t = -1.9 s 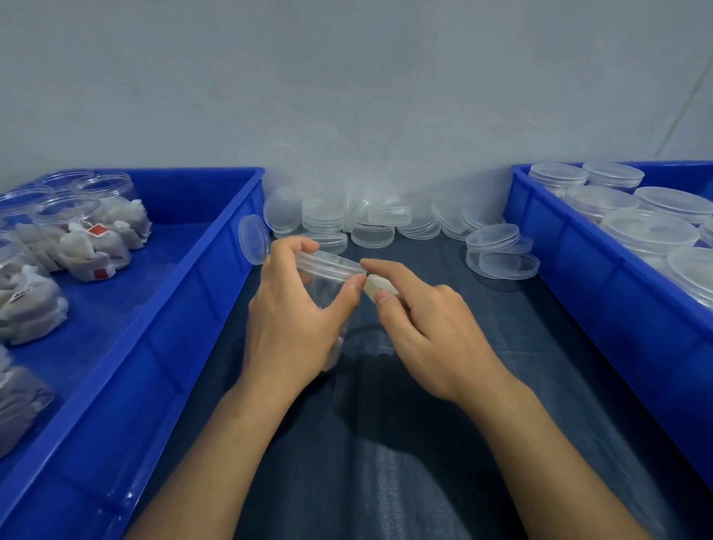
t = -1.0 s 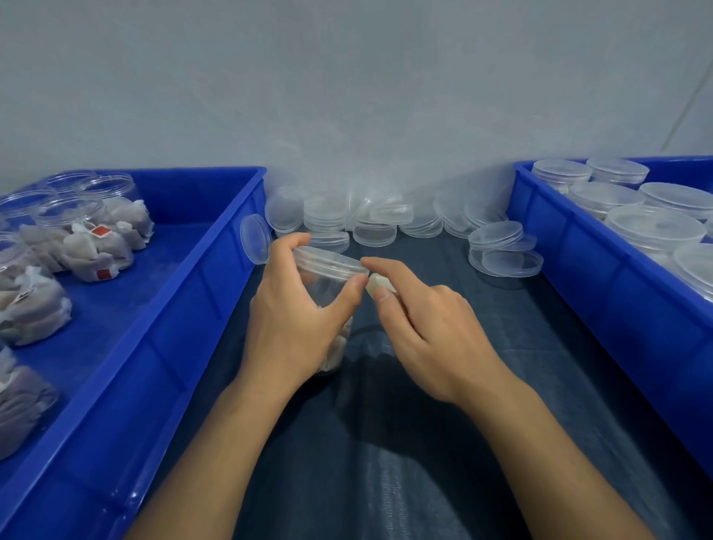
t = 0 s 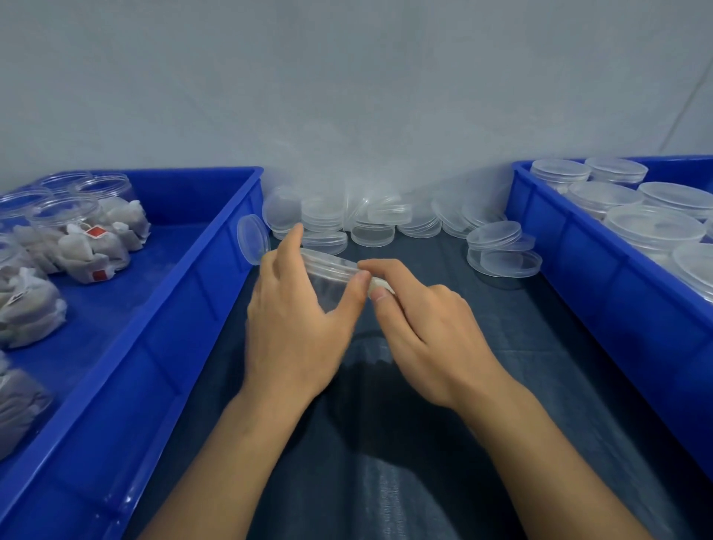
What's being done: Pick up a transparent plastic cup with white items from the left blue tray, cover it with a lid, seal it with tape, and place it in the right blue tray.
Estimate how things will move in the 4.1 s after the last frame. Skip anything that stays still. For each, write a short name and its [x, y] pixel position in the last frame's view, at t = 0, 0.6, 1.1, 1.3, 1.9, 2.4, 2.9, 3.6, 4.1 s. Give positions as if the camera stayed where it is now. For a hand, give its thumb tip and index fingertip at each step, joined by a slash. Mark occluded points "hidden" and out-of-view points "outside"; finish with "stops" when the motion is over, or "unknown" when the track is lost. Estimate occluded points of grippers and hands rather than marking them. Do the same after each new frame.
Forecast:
lidded clear cup of white sachets: [326, 301] [323, 311] [331, 319] [333, 321] [336, 319] [334, 316] [334, 319] [331, 319] [338, 305]
roll of clear tape: [383, 287] [384, 288] [391, 288] [396, 289] [398, 297] [398, 289] [396, 296] [391, 293] hidden
left hand: [364, 273]/[301, 225] [356, 270]/[308, 228] [365, 278]/[315, 233] [365, 278]/[324, 239] [375, 288]/[324, 244] [359, 273]/[326, 238] [364, 275]/[323, 236] [349, 273]/[319, 243] [375, 282]/[325, 238]
right hand: [378, 286]/[356, 270] [380, 291]/[361, 266] [383, 289]/[364, 267] [385, 288]/[370, 269] [380, 290]/[370, 272] [393, 286]/[376, 274] [381, 290]/[377, 281] [384, 293]/[370, 275] [388, 293]/[375, 285]

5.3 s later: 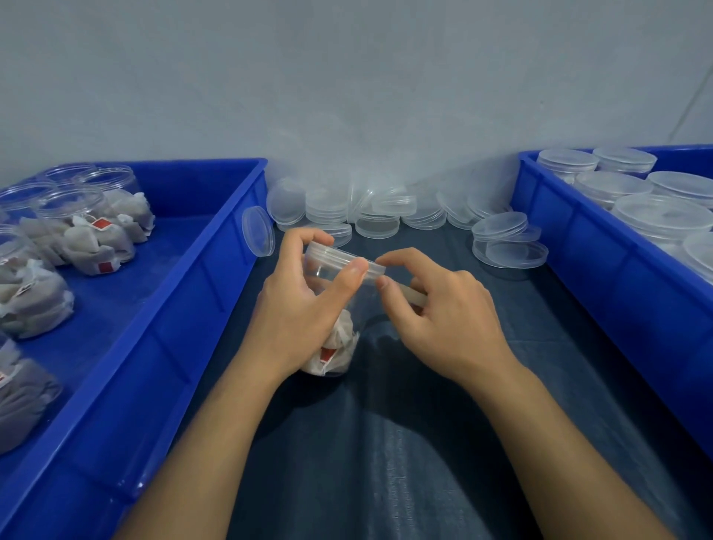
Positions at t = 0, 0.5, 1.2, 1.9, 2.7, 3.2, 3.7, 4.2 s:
left hand: [358, 260]/[333, 242] [362, 269]/[350, 238] [364, 269]/[342, 252] [356, 261]/[328, 237] [341, 254]/[325, 241] [334, 253]/[327, 241] [354, 264]/[324, 237] [334, 256]/[324, 244]
right hand: [385, 277]/[383, 264] [395, 279]/[380, 261] [386, 282]/[380, 262] [386, 276]/[383, 260] [393, 272]/[383, 259] [380, 276]/[380, 258] [400, 274]/[382, 255] [386, 276]/[376, 254]

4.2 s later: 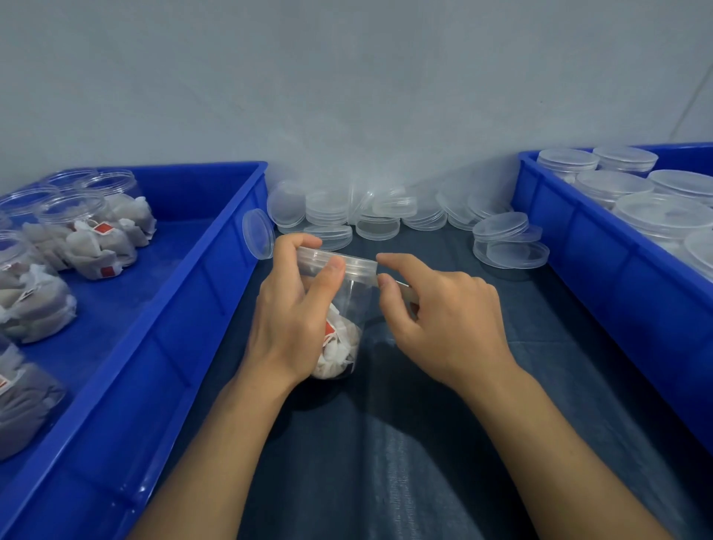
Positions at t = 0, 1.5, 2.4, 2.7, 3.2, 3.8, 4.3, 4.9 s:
left hand: [334, 258]/[324, 246] [369, 266]/[319, 235] [350, 257]/[324, 239] [349, 257]/[325, 240] [367, 278]/[326, 241] [386, 285]/[325, 237] [389, 282]/[325, 231] [393, 284]/[335, 245]
right hand: [386, 278]/[376, 256] [394, 273]/[373, 260] [383, 279]/[379, 267] [380, 279]/[380, 269] [394, 278]/[381, 269] [389, 282]/[402, 283] [392, 286]/[417, 315] [391, 284]/[428, 314]

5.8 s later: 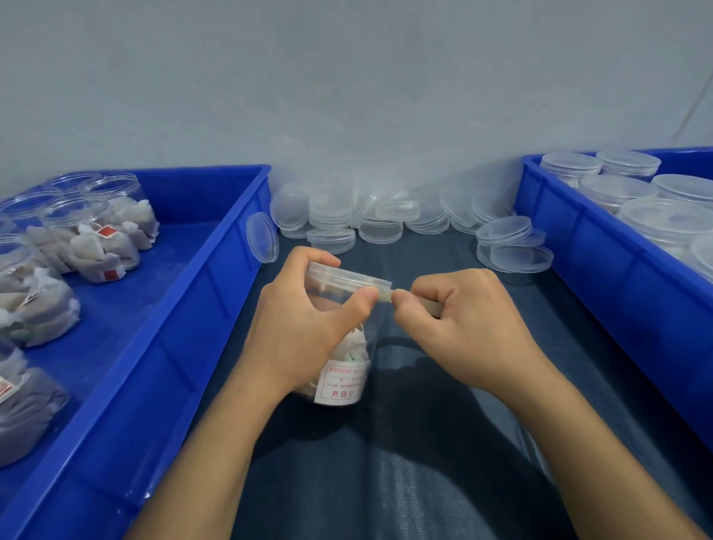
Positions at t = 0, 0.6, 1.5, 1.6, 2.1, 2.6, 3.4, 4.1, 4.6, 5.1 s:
lidded clear cup of white sachets: [343, 335] [372, 336] [371, 317] [369, 317] [368, 320] [381, 327] [380, 328] [381, 327] [385, 321] [516, 283]
roll of clear tape: [423, 304] [435, 285] [441, 322] stops
left hand: [371, 293]/[341, 268] [362, 273]/[374, 275] [370, 265]/[349, 251] [369, 266]/[346, 249] [367, 272]/[349, 252] [372, 269]/[361, 256] [364, 272]/[360, 254] [364, 273]/[360, 257] [354, 271]/[354, 251] [514, 266]/[441, 167]
right hand: [397, 295]/[448, 314] [428, 285]/[467, 315] [393, 273]/[400, 274] [390, 277]/[397, 275] [397, 278]/[400, 283] [394, 274]/[392, 249] [401, 274]/[395, 240] [412, 270]/[398, 244] [394, 267]/[379, 247] [453, 223]/[443, 192]

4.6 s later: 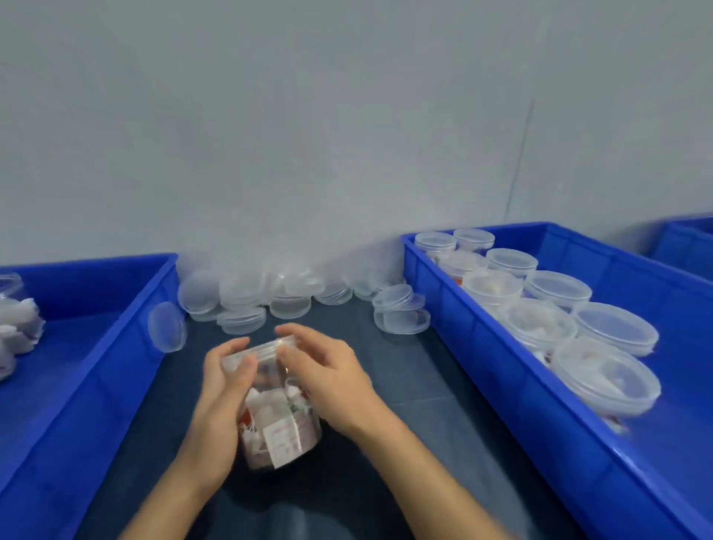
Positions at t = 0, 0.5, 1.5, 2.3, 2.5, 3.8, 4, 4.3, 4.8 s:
lidded clear cup of white sachets: [272, 405] [361, 363] outside [712, 445] outside hidden hidden hidden hidden
left hand: [246, 361]/[250, 339] [366, 347]/[309, 270] outside [693, 470]/[672, 395] [523, 430]/[532, 424] outside outside outside outside
right hand: [281, 353]/[272, 334] [316, 318]/[316, 287] outside [649, 402]/[637, 334] [499, 391]/[477, 362] outside outside outside outside

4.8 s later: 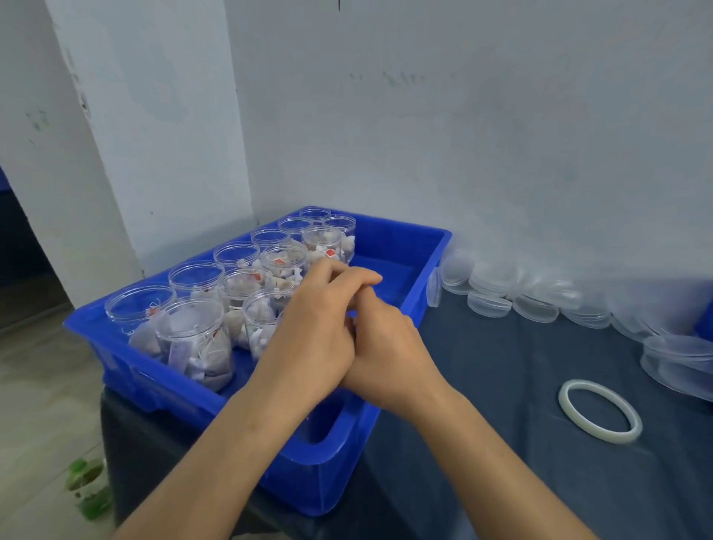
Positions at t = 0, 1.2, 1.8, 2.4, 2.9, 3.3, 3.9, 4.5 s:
clear cup of white sachets: hidden [593, 364] [591, 357] [587, 359] [577, 357] [567, 351] [586, 358] [600, 368]
translucent plastic lid: [678, 346] [678, 346] [678, 346] [644, 340] [640, 343] [645, 315] [576, 339] [580, 349]
left hand: [343, 311]/[381, 272] [549, 362]/[539, 329] [558, 361]/[546, 334] [559, 360]/[547, 337] [562, 362]/[546, 336] [580, 392]/[540, 336] [593, 392]/[538, 318] [600, 399]/[549, 325]
right hand: [323, 347]/[336, 298] [548, 370]/[567, 370] [660, 356]/[666, 331] [670, 358]/[664, 351] [627, 348]/[653, 341] [632, 323]/[656, 309] [604, 364]/[601, 345] [606, 364]/[597, 349]

